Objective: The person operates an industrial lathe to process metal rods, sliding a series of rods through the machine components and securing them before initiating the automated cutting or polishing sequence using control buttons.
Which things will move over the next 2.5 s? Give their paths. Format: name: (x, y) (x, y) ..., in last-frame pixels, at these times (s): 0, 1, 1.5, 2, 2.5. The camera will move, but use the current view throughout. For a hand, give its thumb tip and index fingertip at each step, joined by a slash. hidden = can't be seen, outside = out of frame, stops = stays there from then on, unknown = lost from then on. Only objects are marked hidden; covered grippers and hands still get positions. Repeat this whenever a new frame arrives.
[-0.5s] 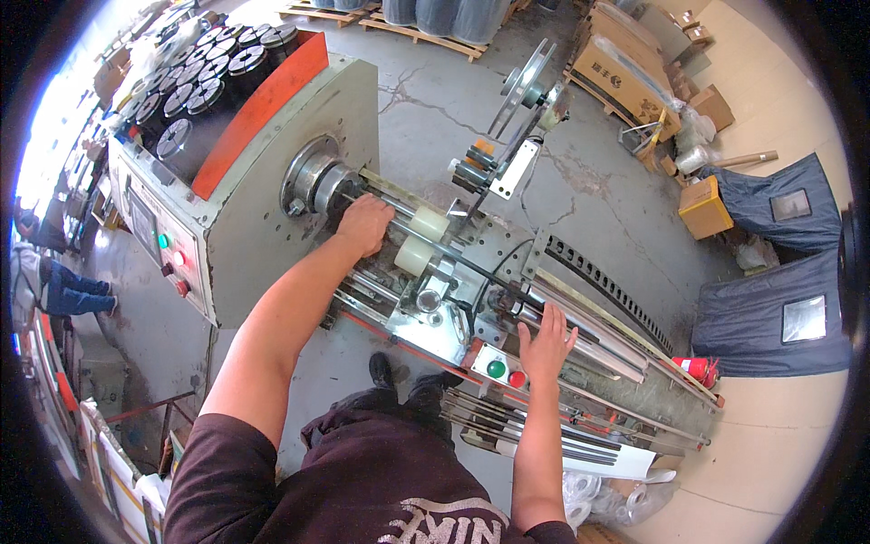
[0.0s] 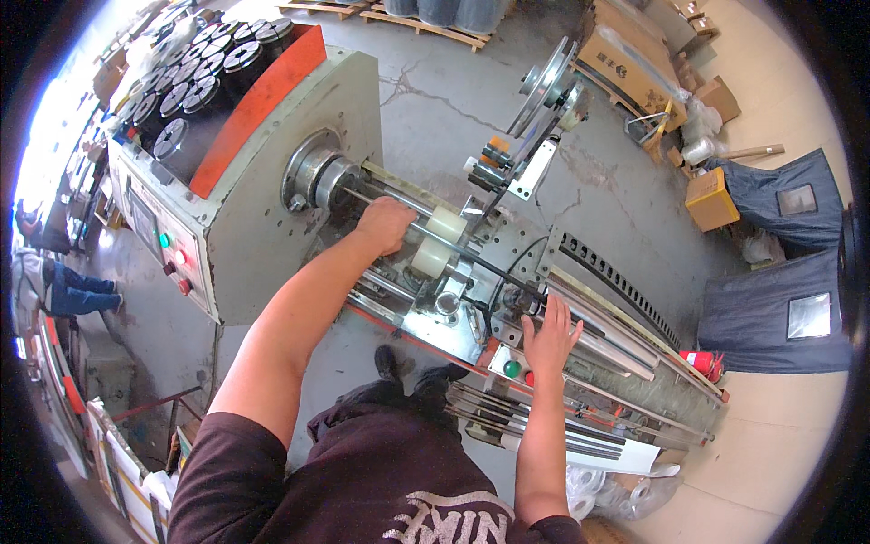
long thin dark metal rod: (474, 258) (458, 254) (453, 254) (474, 262) (492, 268)
left hand: (397, 240)/(403, 223) (371, 225)/(379, 204) (394, 246)/(405, 226) (361, 224)/(372, 202) (358, 224)/(370, 197)
right hand: (526, 319)/(553, 297) (498, 307)/(525, 286) (450, 280)/(478, 261) (428, 262)/(462, 247) (430, 259)/(465, 245)

